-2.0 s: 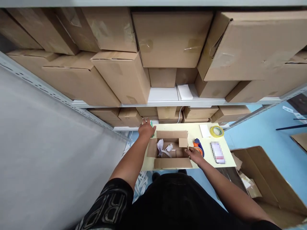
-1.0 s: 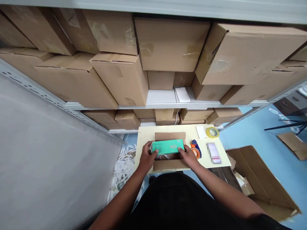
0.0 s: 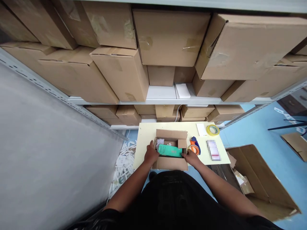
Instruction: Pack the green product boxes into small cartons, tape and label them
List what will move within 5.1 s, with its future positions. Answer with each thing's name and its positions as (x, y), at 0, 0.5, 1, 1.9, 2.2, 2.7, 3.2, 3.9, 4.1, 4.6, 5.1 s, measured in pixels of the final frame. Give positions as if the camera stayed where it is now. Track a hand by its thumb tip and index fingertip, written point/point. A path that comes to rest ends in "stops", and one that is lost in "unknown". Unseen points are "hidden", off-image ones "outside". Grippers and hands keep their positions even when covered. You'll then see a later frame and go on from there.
green product box: (170, 151) (173, 149) (160, 180) outside outside outside hidden hidden hidden outside (157, 207)
small brown carton: (171, 150) (170, 150) (157, 172) outside outside outside outside outside outside outside (158, 181)
crumpled white packing paper: hidden hidden hidden outside outside outside outside hidden outside outside (145, 183)
left hand: (159, 152)/(155, 142) (160, 158)/(156, 151) (152, 211)/(142, 204) unknown
right hand: (183, 153)/(185, 153) (187, 145)/(187, 148) (170, 157)/(173, 161) outside outside outside outside outside outside outside (177, 183)/(178, 188)

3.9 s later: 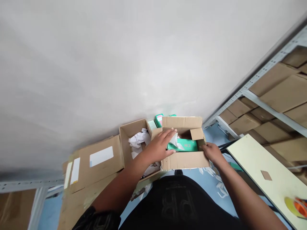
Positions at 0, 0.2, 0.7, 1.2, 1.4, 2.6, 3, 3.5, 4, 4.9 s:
green product box: (185, 146) (200, 149) (257, 162) (290, 168) (289, 160) (299, 153) (299, 153) hidden hidden hidden
small brown carton: (183, 143) (197, 145) (242, 160) (268, 165) (270, 160) (275, 154) (276, 153) (277, 154) (276, 154) (281, 153)
orange and blue tape dispenser: (297, 207) (297, 207) (297, 207) (297, 207) (297, 207) (297, 207) (297, 207) (297, 207) (288, 197) (289, 187)
crumpled white packing paper: (176, 141) (184, 140) (229, 147) (262, 154) (267, 151) (280, 148) (280, 148) hidden hidden hidden
left hand: (174, 150)/(178, 131) (178, 143)/(177, 129) (229, 151)/(213, 139) (260, 153)/(249, 148) (260, 145)/(254, 143) (265, 144)/(263, 147) (267, 138)/(264, 143) (275, 142)/(273, 142) (269, 146)/(271, 148) (277, 146)/(275, 148)
right hand: (202, 146)/(201, 150) (214, 152)/(212, 154) (261, 173)/(259, 176) (282, 184)/(280, 186) (282, 177)/(280, 179) (286, 173)/(291, 169) (293, 169)/(289, 170) (289, 167)/(287, 171) (302, 186)/(299, 187) outside

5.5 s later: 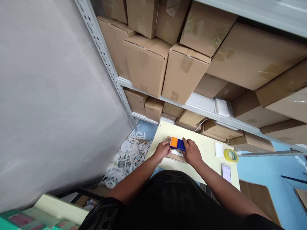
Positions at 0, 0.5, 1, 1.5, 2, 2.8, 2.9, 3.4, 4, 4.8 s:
small brown carton: (175, 152) (175, 152) (175, 152) (179, 151) (182, 150) (179, 148) stops
orange and blue tape dispenser: (177, 144) (183, 147) (179, 148) (184, 148) (215, 157) (200, 162) (200, 170) (204, 165) (208, 165) (204, 163)
left hand: (171, 145)/(172, 147) (155, 143)/(157, 145) (162, 148)/(162, 137) (172, 158)/(172, 144) (172, 158)/(173, 143) (173, 157)/(172, 142) (173, 157)/(173, 142) (164, 156)/(161, 143) (169, 153)/(166, 150) (180, 151)/(179, 151)
right hand: (184, 150)/(182, 137) (189, 151)/(188, 139) (185, 153)/(185, 142) (191, 153)/(187, 142) (219, 163)/(216, 151) (202, 167)/(199, 157) (203, 173)/(200, 162) (206, 166)/(206, 165) (191, 160)/(192, 156) (203, 166)/(205, 165)

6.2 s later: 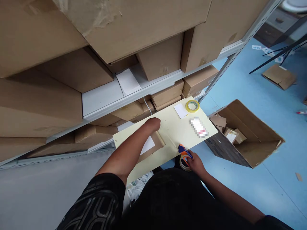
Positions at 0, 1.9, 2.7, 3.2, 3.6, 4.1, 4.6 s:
small brown carton: (150, 146) (145, 140) (143, 146) (145, 140) (143, 141) stops
orange and blue tape dispenser: (185, 158) (165, 168) (163, 142) (164, 152) (160, 138) (164, 148) (171, 159)
left hand: (160, 125)/(158, 127) (151, 156)/(139, 143) (145, 163)/(146, 147) (153, 157)/(145, 142) (150, 160)/(147, 145) (154, 163)/(149, 147) (151, 155)/(143, 141)
right hand: (188, 157)/(187, 149) (170, 166)/(167, 157) (167, 142)/(164, 137) (169, 154)/(167, 151) (165, 143)/(164, 138) (167, 150)/(165, 144) (174, 158)/(171, 152)

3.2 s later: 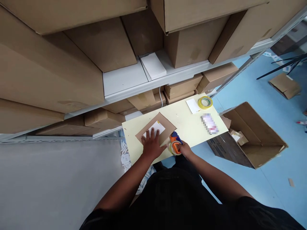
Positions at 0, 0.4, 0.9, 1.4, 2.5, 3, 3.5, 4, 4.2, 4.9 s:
orange and blue tape dispenser: (175, 144) (172, 129) (176, 139) (182, 150) (182, 162) (170, 159) (190, 148) (190, 129) (189, 127) (130, 82)
left hand: (165, 146)/(158, 131) (162, 149)/(160, 134) (166, 153)/(162, 137) (164, 144)/(156, 130) (166, 150)/(159, 133) (166, 150)/(159, 134) (165, 149)/(159, 134) (165, 150)/(159, 134) (165, 150)/(159, 134) (165, 153)/(159, 136)
right hand: (179, 146)/(176, 143) (177, 135)/(174, 130) (178, 142)/(175, 137) (184, 150)/(181, 145) (187, 162)/(182, 151) (172, 156)/(169, 152) (195, 149)/(194, 147) (195, 130)/(194, 128) (194, 127)/(194, 126) (133, 83)/(136, 77)

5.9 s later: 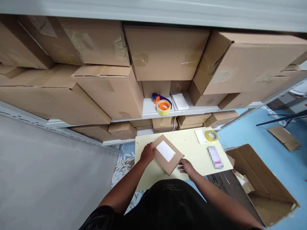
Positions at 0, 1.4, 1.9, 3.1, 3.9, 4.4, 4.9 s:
small brown carton: (166, 154) (169, 153) (169, 154) (180, 149) stops
white label sheet: (200, 136) (200, 136) (200, 136) (200, 136) (201, 134) (194, 130) (183, 128)
left hand: (155, 149)/(154, 144) (156, 161)/(155, 163) (155, 161)/(155, 164) (201, 140)/(201, 141) (199, 131)/(200, 130) (194, 125)/(192, 127) (184, 123)/(182, 124)
right hand: (180, 159)/(178, 162) (185, 155)/(184, 156) (184, 155)/(183, 156) (192, 153)/(194, 161) (199, 146)/(198, 148) (197, 135)/(199, 130) (196, 134)/(199, 130)

